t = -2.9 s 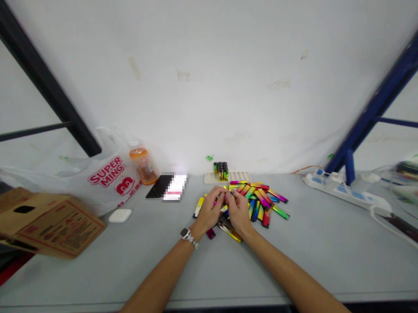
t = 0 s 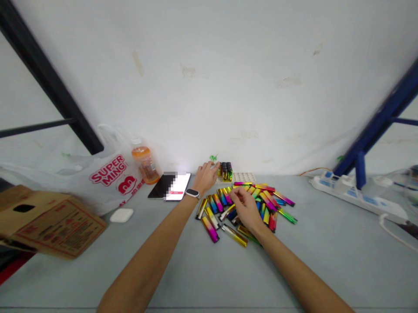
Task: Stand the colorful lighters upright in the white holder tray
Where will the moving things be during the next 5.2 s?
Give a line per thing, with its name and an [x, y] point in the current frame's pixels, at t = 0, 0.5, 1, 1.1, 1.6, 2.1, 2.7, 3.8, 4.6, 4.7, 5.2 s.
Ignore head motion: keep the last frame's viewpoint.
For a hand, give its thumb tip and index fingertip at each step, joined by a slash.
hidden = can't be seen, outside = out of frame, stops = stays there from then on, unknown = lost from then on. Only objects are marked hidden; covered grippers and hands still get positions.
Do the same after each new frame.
blue and gold lighter: [223, 198] [221, 199] [220, 194] [220, 195] [220, 192] [238, 192] [241, 203] stops
left hand: [215, 174]/[220, 164] [212, 188]/[217, 185] [213, 190]/[219, 187] [213, 192]/[220, 189] [218, 197]/[224, 190] [226, 201]/[225, 202] [223, 197]/[222, 206] stops
right hand: [232, 192]/[230, 197] [222, 200]/[227, 200] [219, 198]/[225, 194] [219, 199]/[225, 195] [222, 191]/[225, 193] [233, 191]/[230, 194] [235, 195]/[238, 208] [231, 196]/[236, 209] stops

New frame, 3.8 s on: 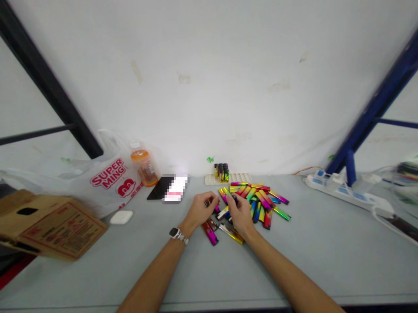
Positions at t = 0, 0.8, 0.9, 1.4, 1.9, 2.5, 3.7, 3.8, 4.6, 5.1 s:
blue and gold lighter: [234, 202] [235, 203] [235, 203] [234, 202] [225, 201] [216, 172] stops
left hand: [220, 197]/[218, 206] [220, 197]/[219, 206] [220, 197]/[219, 206] [220, 198]/[220, 205] [229, 201]/[228, 198] [218, 172]/[218, 169] [215, 173]/[220, 169] [214, 174]/[219, 168] [214, 200]/[221, 194] [226, 202]/[220, 199]
right hand: [227, 195]/[231, 207] [228, 197]/[230, 207] [228, 197]/[230, 207] [228, 196]/[230, 207] [227, 196]/[225, 197] [228, 192]/[225, 191] [229, 190]/[225, 192] [231, 192]/[228, 194] [221, 199]/[225, 197] [227, 190]/[227, 189]

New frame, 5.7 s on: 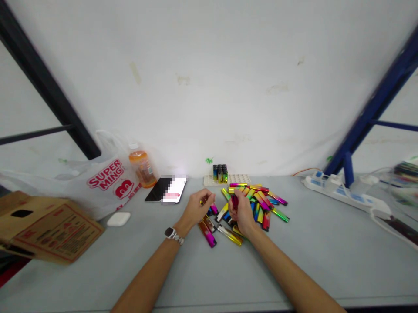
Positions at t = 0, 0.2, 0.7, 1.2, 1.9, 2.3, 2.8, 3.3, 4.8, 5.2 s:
magenta and gold lighter: [234, 203] [235, 202] [233, 204] [234, 204] [234, 204] [234, 203] [234, 204] [227, 199] [214, 174] [215, 174]
left hand: [215, 195]/[214, 203] [217, 197]/[215, 205] [219, 199]/[216, 206] [219, 199]/[216, 207] [219, 199]/[216, 206] [219, 198]/[217, 206] [219, 199]/[216, 207] [222, 198]/[221, 197] [217, 172]/[217, 169] [218, 172]/[218, 170]
right hand: [234, 188]/[233, 209] [235, 189]/[233, 209] [234, 191]/[231, 210] [234, 191]/[231, 209] [235, 190]/[233, 210] [234, 192]/[232, 209] [235, 192]/[232, 209] [229, 190]/[225, 201] [220, 202]/[218, 199] [219, 205]/[217, 203]

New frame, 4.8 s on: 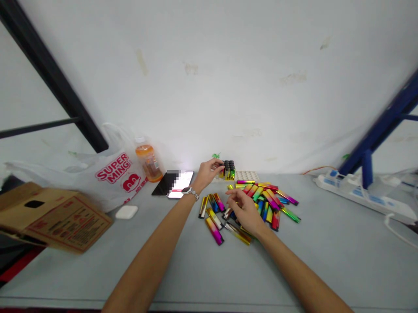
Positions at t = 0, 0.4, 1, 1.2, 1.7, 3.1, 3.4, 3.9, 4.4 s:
magenta and gold lighter: [219, 203] [219, 203] [219, 203] [219, 203] [220, 203] [241, 199] stops
left hand: [225, 168]/[224, 165] [226, 168]/[225, 165] [220, 171]/[225, 167] [218, 173]/[226, 166] [212, 179]/[217, 181] [227, 195]/[227, 198] stops
right hand: [228, 199]/[226, 195] [227, 203]/[224, 200] [229, 200]/[226, 199] [231, 199]/[228, 199] [220, 205]/[226, 206] [235, 193]/[238, 203] stops

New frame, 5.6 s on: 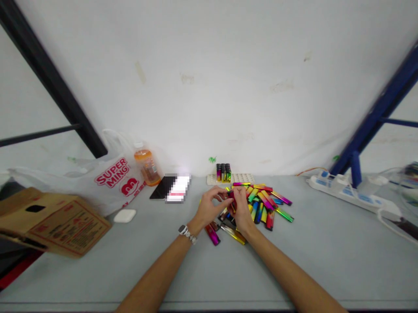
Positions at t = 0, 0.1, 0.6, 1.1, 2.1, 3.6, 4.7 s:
magenta and gold lighter: [231, 197] [230, 197] [218, 178] [219, 175] stops
bronze and gold lighter: hidden hidden hidden hidden hidden [222, 192] [236, 201]
left hand: [231, 199]/[229, 195] [233, 199]/[230, 197] [220, 178]/[219, 173] [220, 175]/[222, 171] [215, 178]/[218, 171] [205, 184]/[213, 188] [234, 203]/[231, 202]
right hand: [235, 191]/[232, 195] [234, 191]/[231, 195] [242, 184]/[236, 187] [237, 186]/[231, 190] [230, 211]/[225, 206] [226, 198]/[221, 196] [237, 187]/[235, 202]

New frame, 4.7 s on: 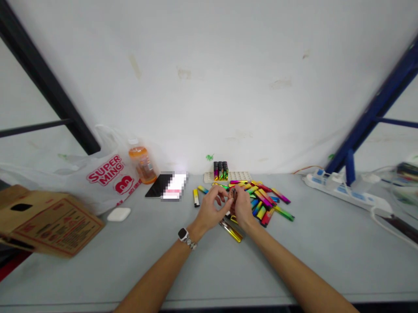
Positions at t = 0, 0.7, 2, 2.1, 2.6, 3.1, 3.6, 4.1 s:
bronze and gold lighter: [233, 198] [232, 199] [232, 200] [232, 199] [223, 195] [205, 167] [210, 169] [211, 171]
left hand: [231, 200]/[228, 199] [230, 200]/[226, 201] [230, 200]/[226, 202] [229, 200]/[225, 200] [226, 193]/[225, 191] [206, 167]/[207, 164] [210, 168]/[213, 166] [212, 167]/[214, 164]
right hand: [234, 184]/[232, 200] [234, 186]/[230, 201] [232, 189]/[231, 203] [234, 186]/[230, 203] [231, 190]/[221, 180] [223, 190]/[220, 187] [221, 190]/[218, 189] [221, 191]/[216, 191]

